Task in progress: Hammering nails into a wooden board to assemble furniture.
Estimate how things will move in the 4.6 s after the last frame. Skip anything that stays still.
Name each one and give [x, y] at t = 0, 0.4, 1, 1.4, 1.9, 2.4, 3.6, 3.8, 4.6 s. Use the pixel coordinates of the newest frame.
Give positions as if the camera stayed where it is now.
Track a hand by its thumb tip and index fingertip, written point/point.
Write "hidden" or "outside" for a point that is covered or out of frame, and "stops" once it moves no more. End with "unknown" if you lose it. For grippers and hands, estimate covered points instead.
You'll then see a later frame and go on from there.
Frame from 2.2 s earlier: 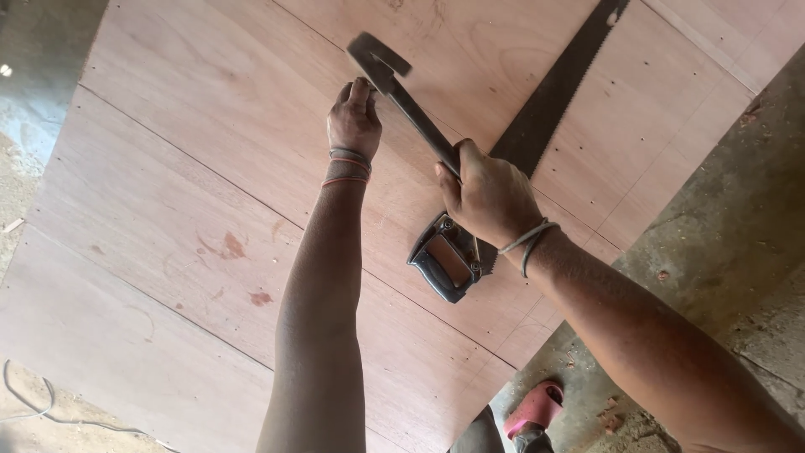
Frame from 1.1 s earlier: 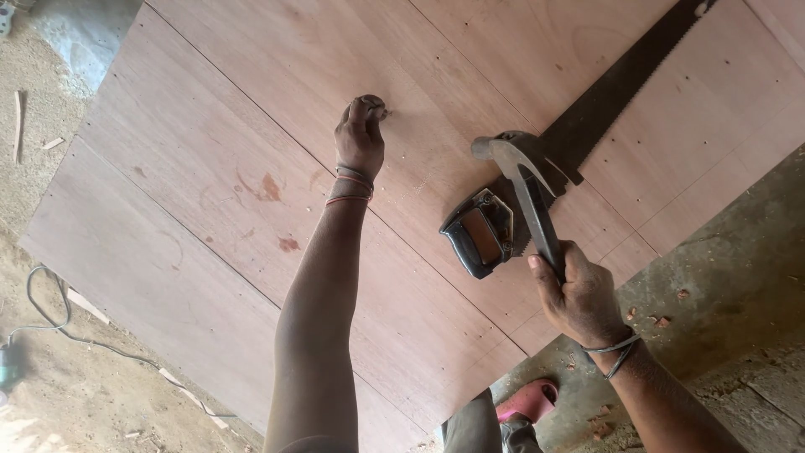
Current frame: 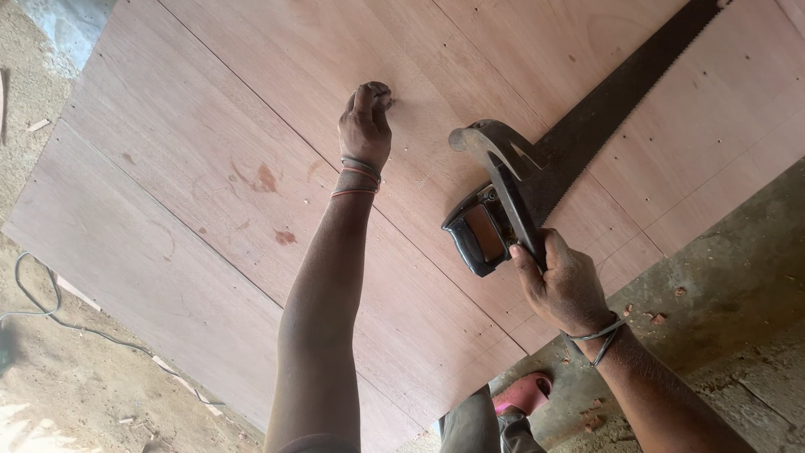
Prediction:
claw hammer with black handle: [509, 195] [497, 187] [458, 158] [432, 128] [455, 127] [460, 121] [433, 132] [433, 139] [528, 218]
thin metal nail punch: [385, 97] [386, 98] [387, 101] [389, 100] [391, 98] [395, 96] [329, 129] [327, 127] [382, 96]
left hand: [377, 99]/[383, 94] [381, 99]/[386, 95] [383, 99]/[387, 91] [387, 101]/[389, 96] [386, 101]/[392, 94] [390, 108]/[397, 99] [336, 144]/[334, 134] [336, 149]/[332, 137] [379, 94]/[379, 90]
right hand: [515, 251]/[526, 249] [506, 242]/[518, 239] [474, 216]/[490, 206] [458, 190]/[482, 183] [459, 205]/[477, 190] [473, 182]/[494, 188] [449, 173]/[466, 174] [452, 176]/[470, 177] [521, 265]/[533, 267]

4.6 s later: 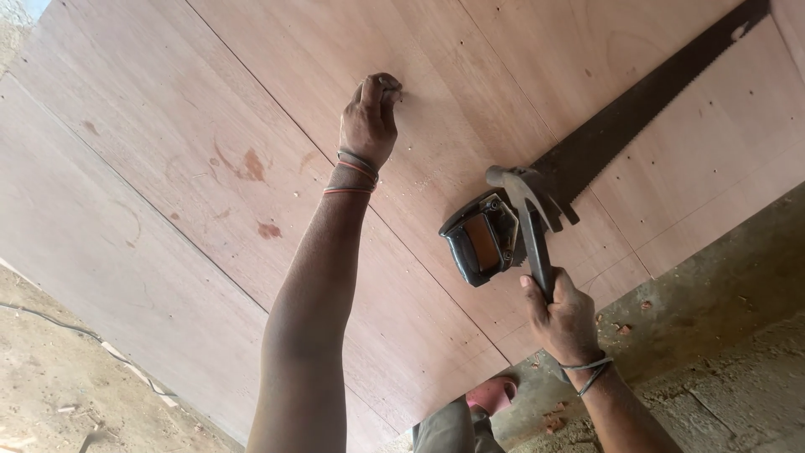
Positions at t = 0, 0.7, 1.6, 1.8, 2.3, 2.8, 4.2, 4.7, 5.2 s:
claw hammer with black handle: [533, 233] [509, 200] [473, 155] [455, 143] [462, 140] [455, 147] [443, 132] [578, 383] outside
left hand: [391, 86]/[391, 83] [390, 89]/[393, 86] [397, 93]/[399, 88] [397, 96]/[397, 88] [394, 95]/[397, 87] [394, 100]/[393, 90] [395, 96]/[395, 78] [345, 246]/[334, 236] outside
right hand: [523, 280]/[535, 283] [506, 249]/[519, 251] [482, 215]/[501, 209] [469, 204]/[490, 197] [470, 205]/[491, 197] [474, 212]/[494, 209] [468, 191]/[494, 198] [578, 417]/[576, 417] outside

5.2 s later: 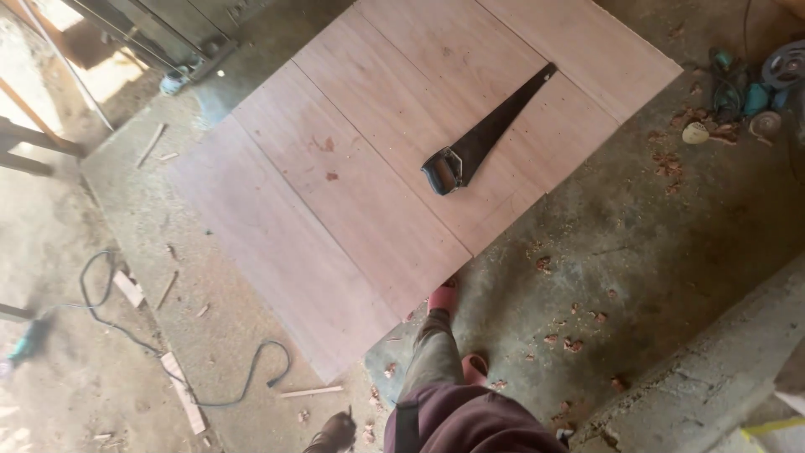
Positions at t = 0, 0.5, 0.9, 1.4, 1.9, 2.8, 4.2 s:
claw hammer with black handle: [565, 437] [555, 434] outside outside [469, 383] [399, 229] [408, 177]
thin metal nail punch: hidden [334, 400] [304, 451] [221, 436] [284, 305] [373, 118] [375, 122]
left hand: [355, 439]/[349, 437] [345, 410]/[344, 407] outside [231, 439]/[232, 434] [239, 361]/[238, 357] [374, 120]/[375, 119] [375, 121]/[375, 121]
right hand: [550, 434]/[561, 450] [541, 433]/[549, 446] outside [472, 451]/outside [455, 378]/[467, 387] [391, 241]/[393, 238] [400, 194]/[407, 193]

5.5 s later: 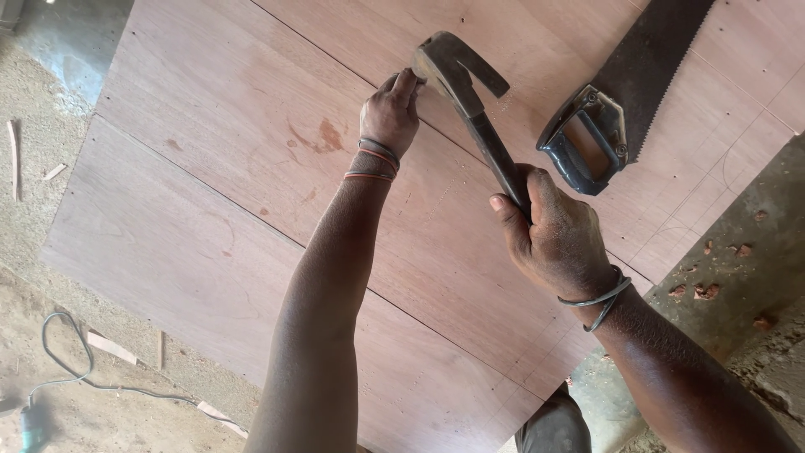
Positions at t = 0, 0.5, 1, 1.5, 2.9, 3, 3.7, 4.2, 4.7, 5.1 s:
claw hammer with black handle: [485, 136] [481, 114] [471, 107] [544, 174] [514, 225] [510, 220] [464, 198] [527, 202] [495, 185] [471, 185]
thin metal nail punch: [419, 79] [419, 81] [419, 80] [383, 85] [390, 122] [392, 122] [393, 118] [396, 123] [392, 124] [388, 122]
left hand: [414, 85]/[418, 74] [417, 87]/[421, 83] [417, 90]/[419, 84] [379, 85]/[386, 82] [388, 125]/[392, 119] [390, 124]/[392, 119] [389, 125]/[392, 114] [391, 127]/[396, 122] [385, 132]/[393, 123] [382, 124]/[388, 118]
right hand: [496, 200]/[511, 183] [492, 181]/[509, 180] [490, 173]/[508, 181] [536, 238]/[549, 231] [511, 277]/[525, 273] [508, 274]/[523, 268] [473, 254]/[490, 247] [489, 272]/[506, 255] [471, 250]/[497, 248] [467, 244]/[484, 234]

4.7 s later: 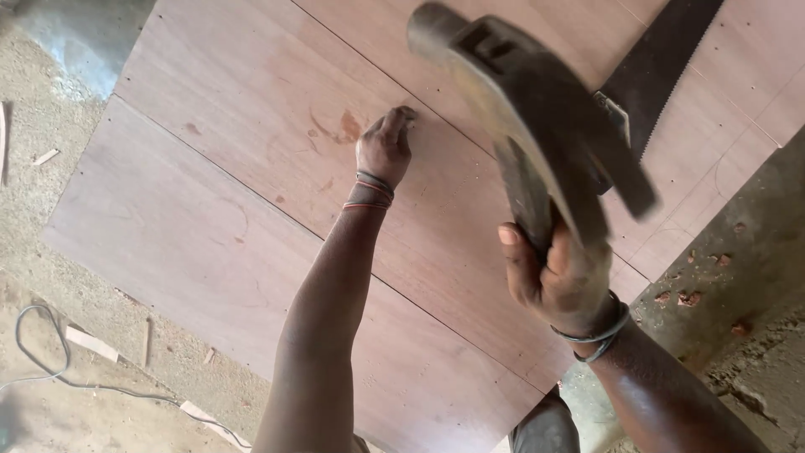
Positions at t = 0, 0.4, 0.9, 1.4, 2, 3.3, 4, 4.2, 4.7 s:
claw hammer with black handle: [528, 170] [504, 170] [502, 174] [458, 150] [525, 295] [488, 307] [474, 285] [471, 281] [470, 257]
thin metal nail punch: [411, 118] [408, 116] [410, 116] [412, 117] [351, 177] [370, 174] [369, 173] [370, 173] [376, 175]
left hand: [405, 125]/[413, 117] [402, 118]/[409, 112] [408, 120]/[410, 115] [407, 121]/[412, 114] [346, 173]/[348, 168] [368, 175]/[370, 171] [369, 175]/[370, 170] [369, 175]/[371, 170] [376, 180]/[375, 172]
right hand: [503, 230]/[527, 230] [498, 226]/[514, 218] [497, 231]/[514, 221] [473, 205]/[492, 213] [523, 342]/[522, 339] [476, 349]/[492, 342] [464, 332]/[482, 322] [461, 330]/[478, 318] [465, 307]/[475, 298]

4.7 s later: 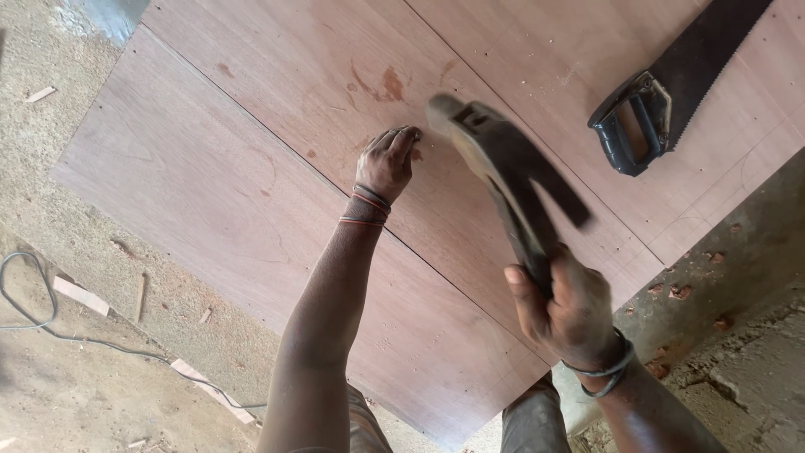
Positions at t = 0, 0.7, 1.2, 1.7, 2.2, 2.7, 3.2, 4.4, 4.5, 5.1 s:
claw hammer with black handle: [522, 220] [503, 202] [463, 194] [459, 185] [521, 244] [565, 228] [557, 180] [535, 138] [547, 194] [494, 320]
thin metal nail punch: [415, 137] [414, 136] [426, 119] [439, 101] [453, 82] [456, 78] [457, 78] [458, 73] [432, 91] [365, 187]
left hand: [414, 143]/[415, 134] [412, 144]/[416, 139] [407, 142]/[412, 136] [407, 143]/[412, 143] [451, 81]/[451, 78] [457, 82]/[456, 78] [457, 82]/[456, 78] [451, 79]/[455, 75] [429, 84]/[433, 78] [364, 190]/[366, 181]
right hand: [513, 268]/[521, 262] [491, 245]/[504, 238] [473, 233]/[488, 233] [473, 229]/[489, 232] [514, 280]/[521, 281] [550, 262]/[559, 264] [546, 226]/[556, 223] [529, 192]/[539, 198] [539, 233]/[546, 235] [479, 351]/[484, 344]

